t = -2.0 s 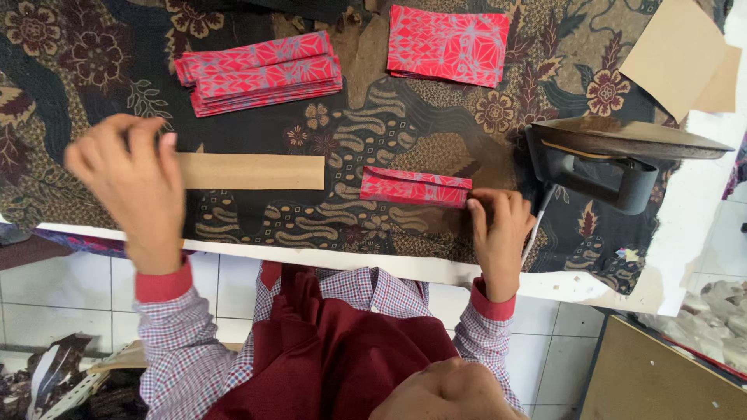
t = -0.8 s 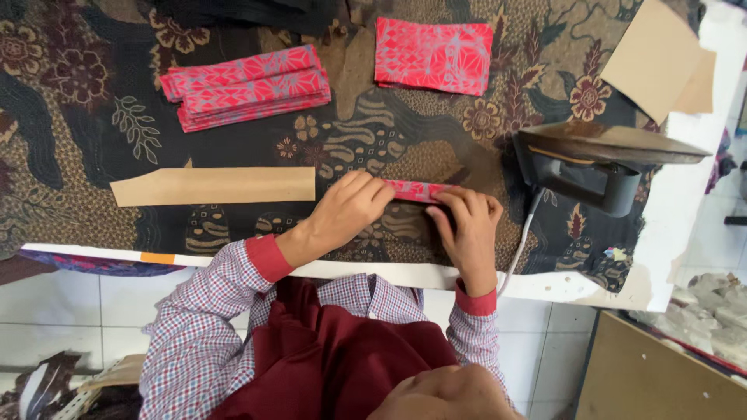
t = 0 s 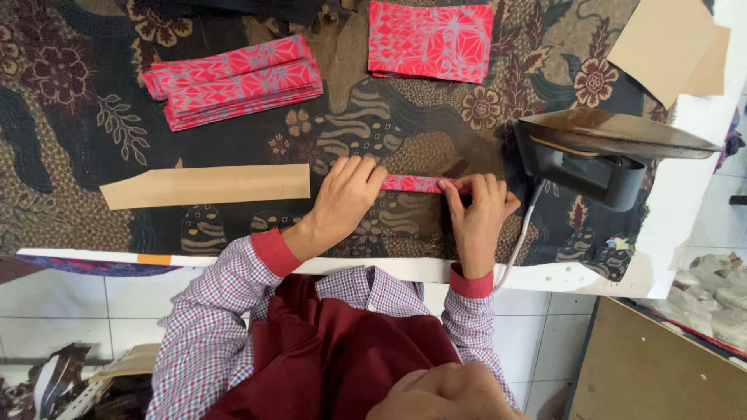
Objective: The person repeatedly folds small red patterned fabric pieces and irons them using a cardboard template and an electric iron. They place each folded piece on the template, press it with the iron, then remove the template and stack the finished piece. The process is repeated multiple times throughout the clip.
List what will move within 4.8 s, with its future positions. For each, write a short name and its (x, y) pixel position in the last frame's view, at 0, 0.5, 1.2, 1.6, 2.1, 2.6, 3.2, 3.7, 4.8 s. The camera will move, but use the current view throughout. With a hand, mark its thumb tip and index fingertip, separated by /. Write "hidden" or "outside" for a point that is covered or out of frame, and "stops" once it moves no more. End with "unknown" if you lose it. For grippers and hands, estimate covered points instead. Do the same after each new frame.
electric iron: (599, 152) (599, 152) (599, 152) (599, 152) (489, 203) (472, 195) (472, 192) (471, 193) (402, 185)
red patterned fabric piece: (409, 183) (405, 184) (404, 185) (402, 184) (401, 184) (385, 183) (384, 182) (381, 185) hidden
left hand: (374, 188)/(378, 176) (396, 196)/(410, 180) (392, 202)/(403, 184) (389, 197)/(400, 183) (384, 199)/(395, 185) (364, 180)/(353, 166) (363, 180)/(349, 174) (354, 182)/(341, 176) (331, 159)/(342, 153)
right hand: (441, 185)/(455, 190) (445, 183)/(462, 181) (389, 224)/(428, 183) (563, 193)/(599, 191) (474, 211)/(519, 205) (448, 210)/(483, 202) (453, 210)/(484, 200) (450, 210)/(483, 203) (384, 203)/(415, 192)

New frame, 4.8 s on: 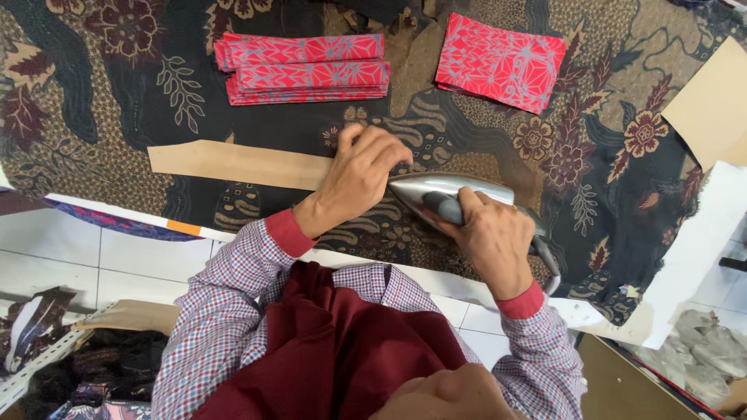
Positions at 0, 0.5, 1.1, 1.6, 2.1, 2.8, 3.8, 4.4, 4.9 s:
electric iron: (458, 203) (518, 231) (638, 211) (670, 193) stops
long cardboard template strip: (247, 165) (247, 165) (247, 165) (247, 165) (247, 165) (247, 165) (250, 164) (256, 174) (325, 189)
red patterned fabric piece: hidden (437, 197) (448, 200) (452, 200) (387, 135) (318, 74) stops
red patterned fabric piece: (501, 63) (501, 63) (501, 63) (501, 63) (501, 63) (501, 63) (516, 51) (450, 207) (453, 206)
left hand: (390, 161)/(406, 158) (413, 190)/(414, 182) (414, 194)/(416, 183) (416, 196)/(417, 188) (333, 129)/(337, 122) (244, 50)/(233, 26) (297, 184)/(296, 161) (299, 179)/(297, 169) (369, 203)/(369, 193)
right hand: (432, 215)/(467, 212) (494, 229)/(526, 230) (653, 214)/(654, 209) (546, 226)/(565, 211) (450, 143)/(445, 135) (470, 72)/(475, 49) (507, 72)/(521, 69) (441, 238)/(424, 214) (405, 261)/(460, 193)

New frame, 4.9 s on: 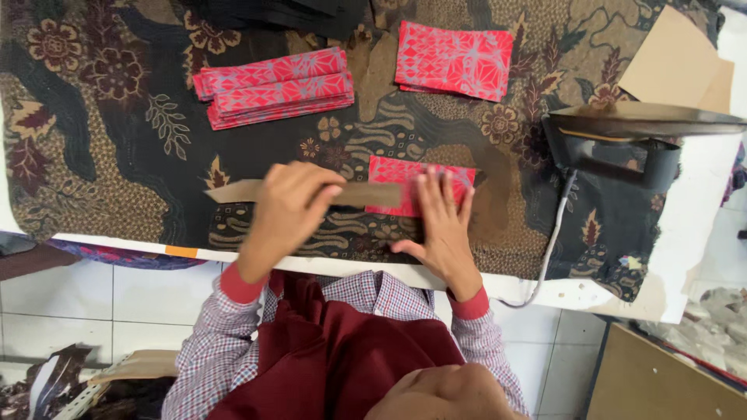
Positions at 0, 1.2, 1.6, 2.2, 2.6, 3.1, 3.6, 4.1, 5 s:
electric iron: (626, 141) (626, 141) (626, 141) (626, 141) (626, 141) (626, 141) (626, 141) (626, 141) (581, 141)
long cardboard template strip: (303, 192) (388, 189) (386, 188) (394, 188) stops
left hand: (338, 190)/(337, 181) (353, 177)/(351, 161) (352, 175)/(350, 161) (384, 213)/(396, 196) (391, 207)/(397, 195) (392, 202)/(394, 191) (383, 193)/(414, 149) (421, 204)/(435, 170) (414, 198)/(432, 175)
right hand: (387, 247)/(424, 175) (466, 200)/(487, 187) (462, 197)/(478, 190) (457, 207)/(446, 188) (435, 218)/(448, 196) (448, 206)/(451, 199) (447, 205)/(456, 159) (448, 203)/(448, 180) (586, 178)/(588, 177)

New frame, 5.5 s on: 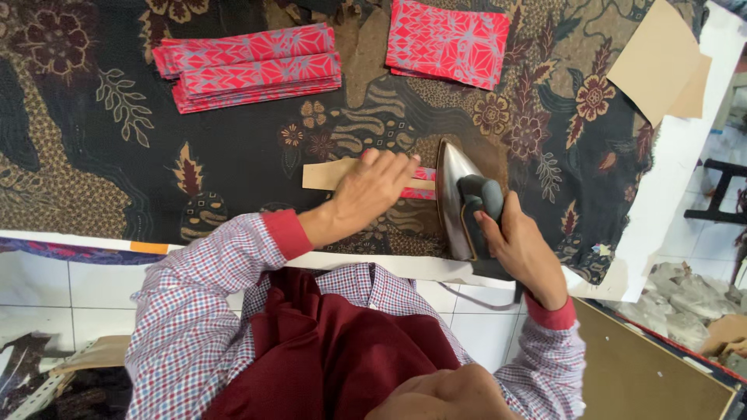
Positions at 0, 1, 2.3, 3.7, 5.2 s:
electric iron: (469, 204) (408, 149) (404, 196) (595, 160) (595, 160)
long cardboard template strip: (385, 180) (375, 180) (378, 178) (315, 167) (215, 169)
red patterned fabric piece: (416, 182) (400, 180) (400, 180) (420, 179) (438, 180)
left hand: (395, 178)/(412, 153) (362, 204)/(351, 182) (322, 172)/(335, 151) (270, 153)/(277, 145) (383, 184)/(395, 170)
right hand: (479, 214)/(501, 217) (391, 165)/(423, 148) (387, 213)/(417, 202) (446, 200)/(454, 198) (449, 190)/(454, 186)

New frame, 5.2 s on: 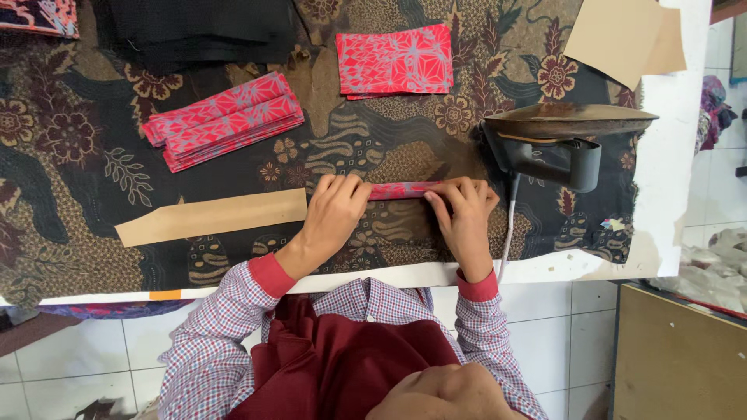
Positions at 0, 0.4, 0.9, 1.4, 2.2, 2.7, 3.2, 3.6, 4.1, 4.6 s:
electric iron: (554, 140) (554, 140) (554, 140) (548, 139) (455, 189) (454, 189) (457, 190) (449, 194) (395, 192) (395, 192)
red patterned fabric piece: (397, 190) (396, 189) (389, 190) (386, 191) (372, 190) (368, 189) (363, 191) (362, 192) hidden hidden
left hand: (362, 202)/(369, 187) (360, 198)/(368, 180) (384, 211)/(402, 189) (384, 214)/(401, 189) (355, 197)/(346, 182) (354, 195)/(343, 192) (339, 193)/(328, 191) (342, 192)/(328, 191) (328, 185)/(325, 178) (321, 183)/(325, 184)
right hand: (427, 196)/(432, 190) (427, 187)/(439, 188) (427, 187)/(442, 190) (541, 172)/(559, 163) (450, 210)/(475, 196) (449, 205)/(474, 190) (447, 206)/(473, 188) (439, 211)/(463, 195) (383, 215)/(406, 198) (378, 214)/(405, 196)

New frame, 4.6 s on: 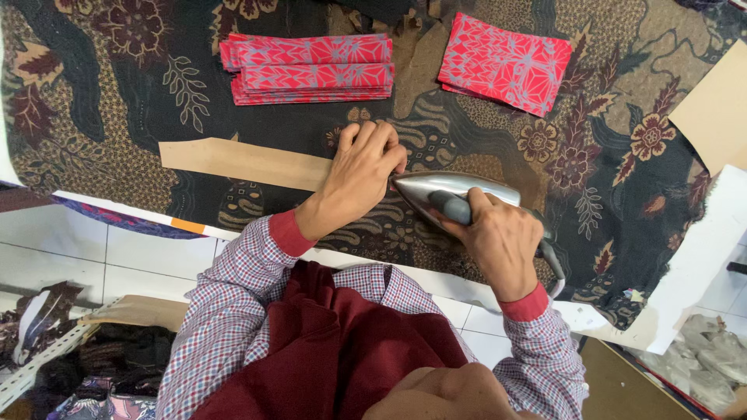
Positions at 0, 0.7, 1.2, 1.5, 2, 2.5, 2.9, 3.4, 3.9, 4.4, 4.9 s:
electric iron: (461, 201) (583, 218) (683, 207) stops
long cardboard template strip: (256, 163) (256, 163) (256, 163) (256, 163) (256, 163) (256, 163) (256, 163) (256, 163) (256, 163) (271, 181) (309, 203)
red patterned fabric piece: hidden (450, 195) (448, 200) (439, 200) (323, 69) (323, 69) (332, 81) stops
red patterned fabric piece: (504, 63) (504, 63) (504, 63) (504, 63) (504, 63) (504, 63) (529, 62) (526, 66) (558, 62) (585, 209) (454, 216)
left hand: (392, 167)/(397, 169) (407, 177)/(406, 168) (409, 191)/(411, 182) (405, 192)/(403, 187) (263, 57)/(257, 49) (254, 54)/(247, 42) (302, 74)/(298, 63) (305, 75)/(305, 66) (319, 97)/(319, 91) (305, 198)/(306, 162) (342, 208)/(342, 200)
right hand: (438, 218)/(474, 211) (584, 215)/(607, 220) (597, 232)/(611, 239) (475, 213)/(480, 198) (407, 59)/(423, 49) (465, 59)/(467, 48) (508, 88)/(499, 74) (490, 81)/(514, 75) (570, 63)/(552, 79) (552, 234)/(592, 214) (386, 256)/(438, 193)

